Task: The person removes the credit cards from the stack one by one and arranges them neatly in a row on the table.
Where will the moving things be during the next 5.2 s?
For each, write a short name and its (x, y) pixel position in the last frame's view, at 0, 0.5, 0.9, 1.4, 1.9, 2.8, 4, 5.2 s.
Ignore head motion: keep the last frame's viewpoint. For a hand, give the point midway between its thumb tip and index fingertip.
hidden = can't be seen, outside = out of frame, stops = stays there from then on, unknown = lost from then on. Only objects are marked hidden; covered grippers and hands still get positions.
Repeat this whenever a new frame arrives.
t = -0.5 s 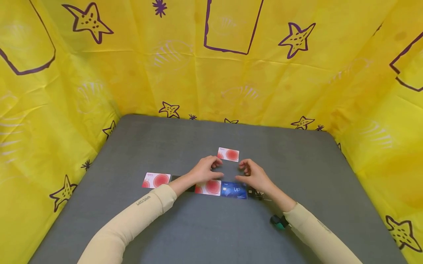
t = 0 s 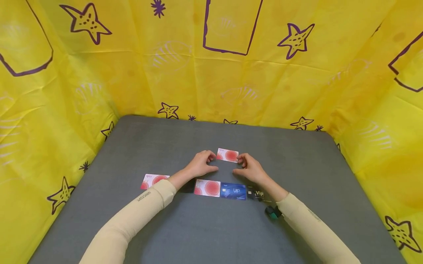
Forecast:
pink and white card with red circle: (227, 155) (227, 155) (228, 156) (228, 155) (228, 155) (228, 155) (227, 161) (233, 174)
left hand: (214, 164) (216, 158) (217, 156) (217, 154) (218, 155) (217, 154) (217, 161) (221, 175)
right hand: (233, 166) (232, 160) (233, 158) (234, 158) (234, 158) (234, 158) (235, 164) (240, 178)

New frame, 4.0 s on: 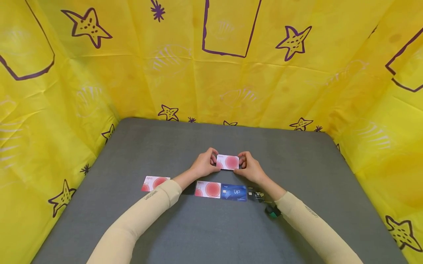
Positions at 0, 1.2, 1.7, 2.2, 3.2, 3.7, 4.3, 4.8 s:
pink and white card with red circle: (227, 162) (233, 175) (238, 182) (245, 191) (271, 193) (279, 195) (287, 195) (287, 195)
left hand: (217, 163) (221, 176) (225, 184) (232, 192) (259, 194) (267, 196) (275, 197) (276, 197)
right hand: (235, 165) (240, 179) (246, 186) (253, 194) (279, 197) (288, 198) (296, 198) (296, 198)

